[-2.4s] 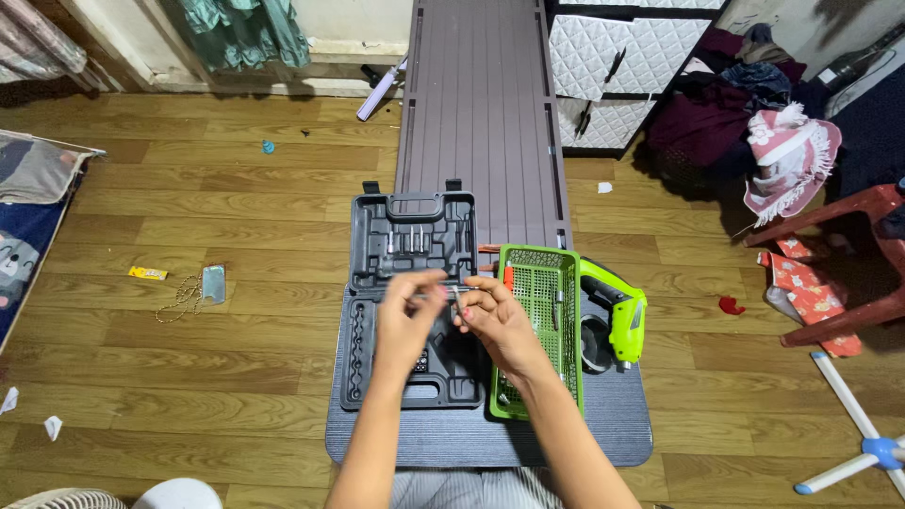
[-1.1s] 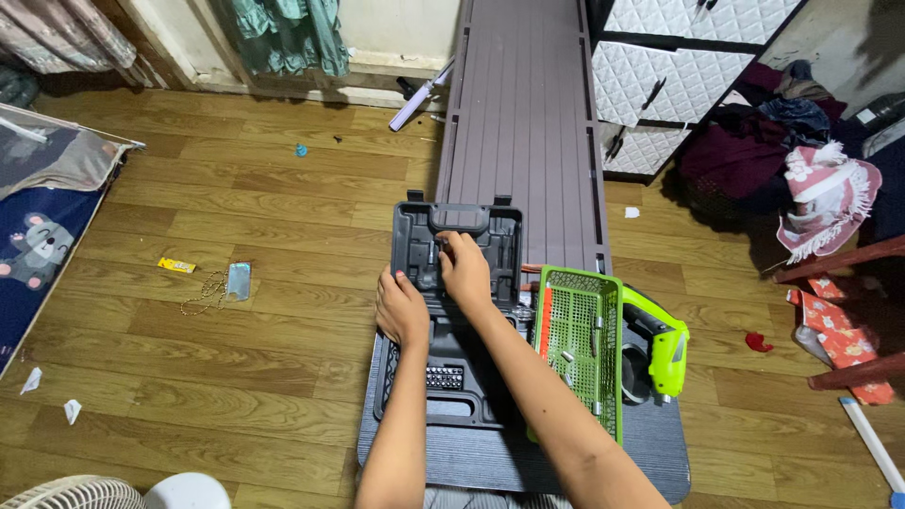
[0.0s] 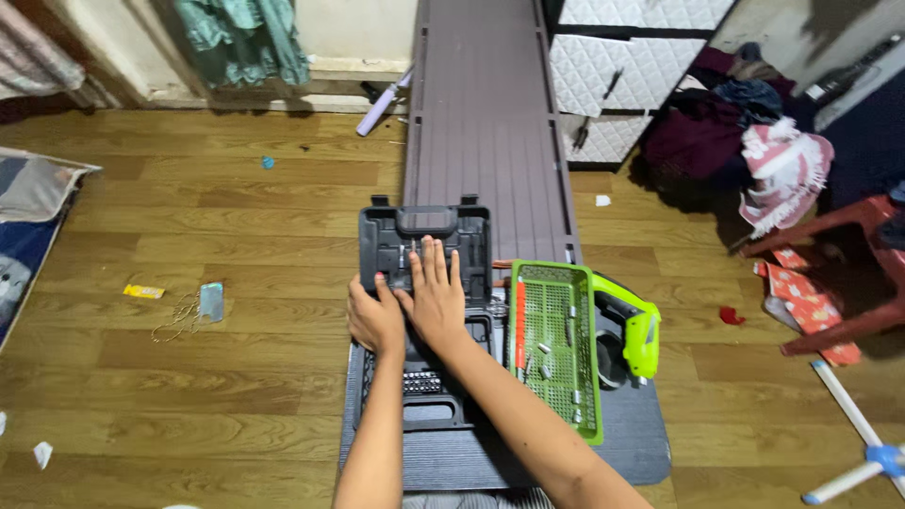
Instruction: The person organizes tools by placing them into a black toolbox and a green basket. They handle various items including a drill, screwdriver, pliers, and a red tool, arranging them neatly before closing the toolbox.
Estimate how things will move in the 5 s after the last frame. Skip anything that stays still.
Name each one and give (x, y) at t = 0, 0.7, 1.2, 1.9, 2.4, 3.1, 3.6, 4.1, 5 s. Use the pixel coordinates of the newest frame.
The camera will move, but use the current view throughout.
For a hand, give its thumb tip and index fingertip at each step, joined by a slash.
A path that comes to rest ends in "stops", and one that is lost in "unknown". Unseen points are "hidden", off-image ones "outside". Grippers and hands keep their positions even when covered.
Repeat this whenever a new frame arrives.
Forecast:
thin dark drill bit: hidden (538, 378) (538, 378) (538, 378) (523, 366) (500, 349) (487, 352) (498, 300) (479, 251)
left hand: (380, 276)/(361, 277) (387, 284)/(361, 268) (451, 295)/(446, 271) (540, 393)/(527, 381) (549, 394)/(541, 381) (485, 340)/(492, 333) (477, 332)/(483, 329) (469, 325)/(452, 294) (481, 328)/(457, 297)
right hand: (395, 289)/(415, 249) (578, 326)/(578, 315) (530, 360)/(524, 349) (570, 336)/(579, 327) (560, 339)/(566, 334) (508, 360)/(499, 365) (497, 359)/(490, 363) (495, 308)/(494, 300) (472, 252)/(481, 252)

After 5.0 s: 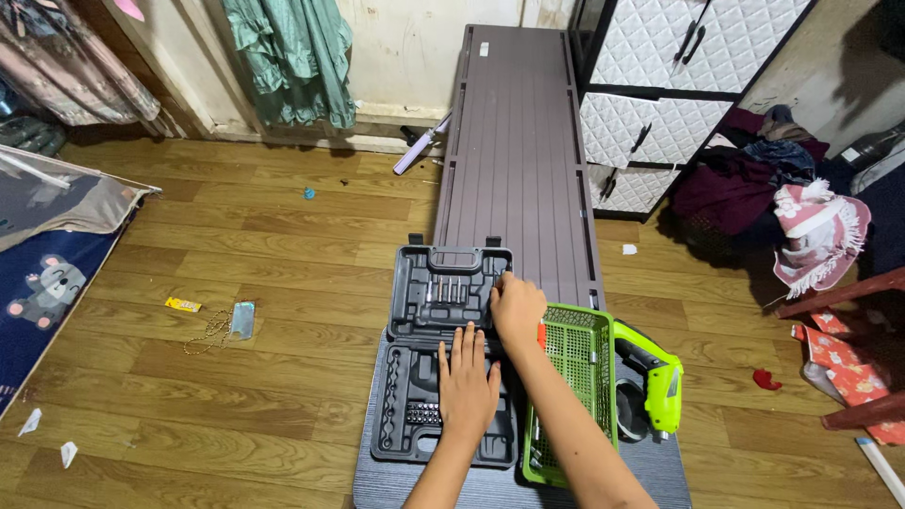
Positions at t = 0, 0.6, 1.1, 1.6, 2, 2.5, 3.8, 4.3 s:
thin dark drill bit: hidden hidden hidden (561, 433) (565, 422) (570, 408) (503, 290) (504, 288)
left hand: (497, 363)/(476, 331) (499, 363)/(476, 331) (498, 361)/(476, 330) (498, 367)/(478, 333) (499, 368)/(479, 334) (496, 367)/(480, 336) (507, 351)/(497, 319) (516, 343)/(500, 305)
right hand: (493, 288)/(501, 289) (497, 294)/(512, 280) (494, 292)/(511, 281) (563, 364)/(563, 349) (573, 434)/(557, 423) (578, 423)/(581, 414) (506, 283)/(512, 276) (503, 283)/(513, 270)

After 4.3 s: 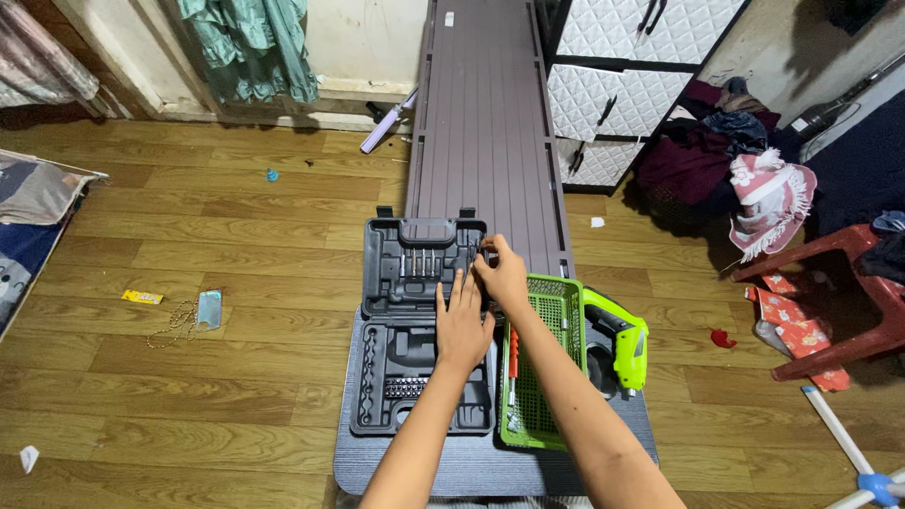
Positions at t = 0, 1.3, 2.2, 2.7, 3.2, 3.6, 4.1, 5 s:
black plastic toolbox: (424, 321) (424, 321) (424, 321) (424, 321) (420, 322) (420, 324) (421, 340) (432, 355)
small chrome socket: (535, 362) (535, 362) (535, 362) (535, 362) (534, 360) (534, 359) (534, 358) (514, 348)
left hand: (490, 314)/(473, 278) (491, 309)/(472, 272) (489, 320)/(477, 273) (450, 308)/(430, 278) (362, 300)/(346, 294) (362, 300)/(361, 311) (361, 322)/(361, 319) (373, 333)/(380, 330)
right hand: (475, 255)/(485, 242) (477, 258)/(486, 254) (550, 273)/(547, 256) (560, 350)/(556, 333) (536, 377)/(535, 363) (540, 378)/(534, 364) (539, 371)/(534, 354) (517, 351)/(514, 342)

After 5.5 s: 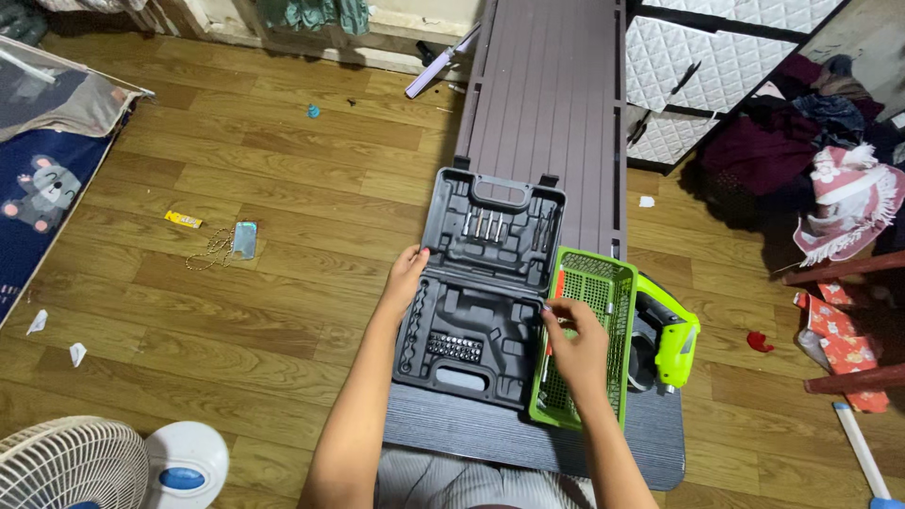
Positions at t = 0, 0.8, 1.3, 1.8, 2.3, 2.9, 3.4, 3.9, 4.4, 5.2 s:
small chrome socket: (547, 307) (426, 274) (424, 280) (425, 281) (424, 289) stops
small chrome socket: (596, 384) (596, 384) (596, 384) (596, 384) (594, 381) (592, 378) (509, 326) (470, 312) (448, 308) (423, 302)
right hand: (546, 314)/(550, 305) (424, 287)/(427, 284) (424, 298)/(422, 282) (424, 308)/(423, 281) (582, 346)/(583, 335) (594, 380)/(594, 367) (515, 336)/(513, 319) (474, 321)/(474, 309) (451, 316)/(450, 305) (421, 309)/(428, 305)

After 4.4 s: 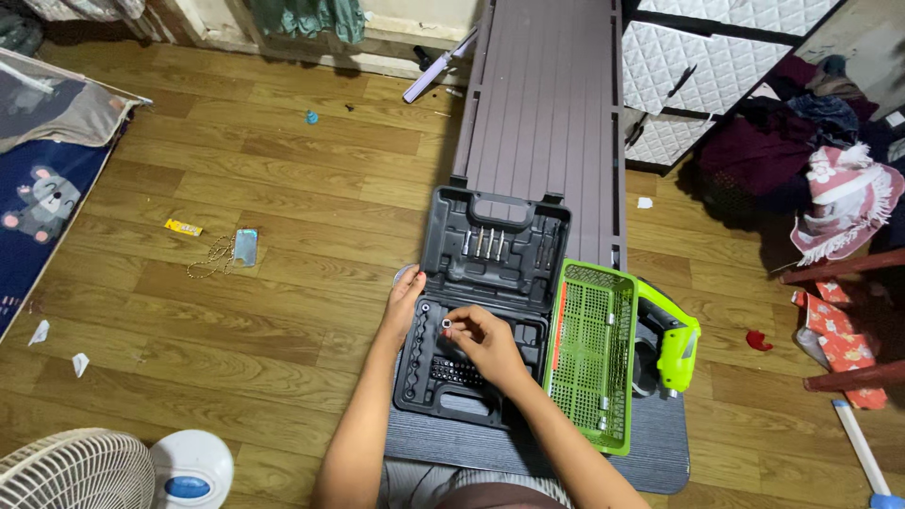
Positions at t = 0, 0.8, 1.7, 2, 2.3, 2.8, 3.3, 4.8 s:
small chrome socket: (447, 324) (420, 318) (421, 318) (421, 319) (421, 318) (419, 317) (403, 369) (404, 378)
right hand: (450, 334)/(449, 322) (420, 328)/(427, 323) (429, 335)/(421, 312) (430, 338)/(422, 313) (429, 342)/(423, 312) (420, 327)/(421, 315) (403, 377)/(406, 363) (602, 420)/(601, 396)

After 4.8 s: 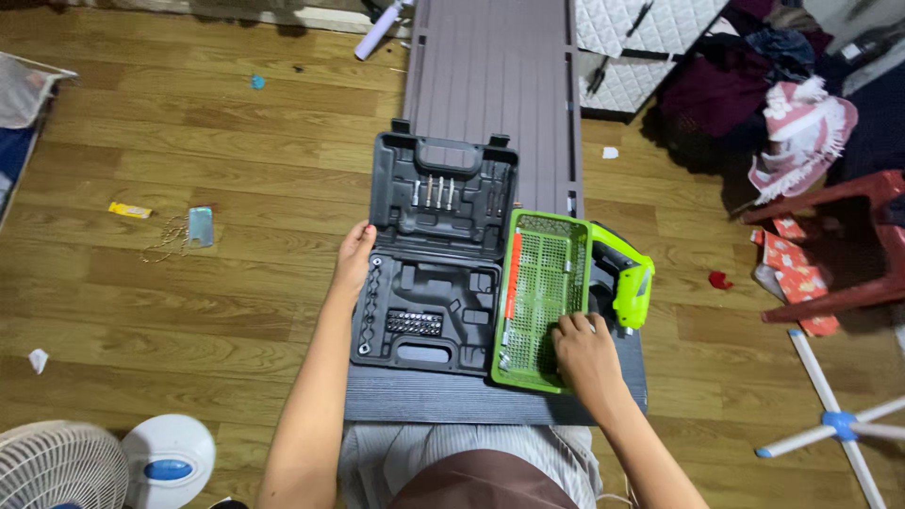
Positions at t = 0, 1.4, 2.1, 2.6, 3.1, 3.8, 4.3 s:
black plastic toolbox: (434, 256) (450, 240) (442, 244) (432, 252) stops
small chrome socket: hidden hidden hidden hidden hidden (532, 336) (510, 305)
left hand: (371, 229)/(379, 222) (378, 213)/(388, 207) (363, 217)/(370, 214) (382, 236)/(385, 224) (503, 334)/(512, 331) (534, 351)/(520, 338) (507, 302)/(519, 310)
right hand: (563, 360)/(561, 338) (368, 324)/(367, 313) (378, 325)/(366, 316) (442, 296)/(434, 286) (550, 353)/(545, 341) (570, 353)/(567, 342) (562, 279)/(563, 262)

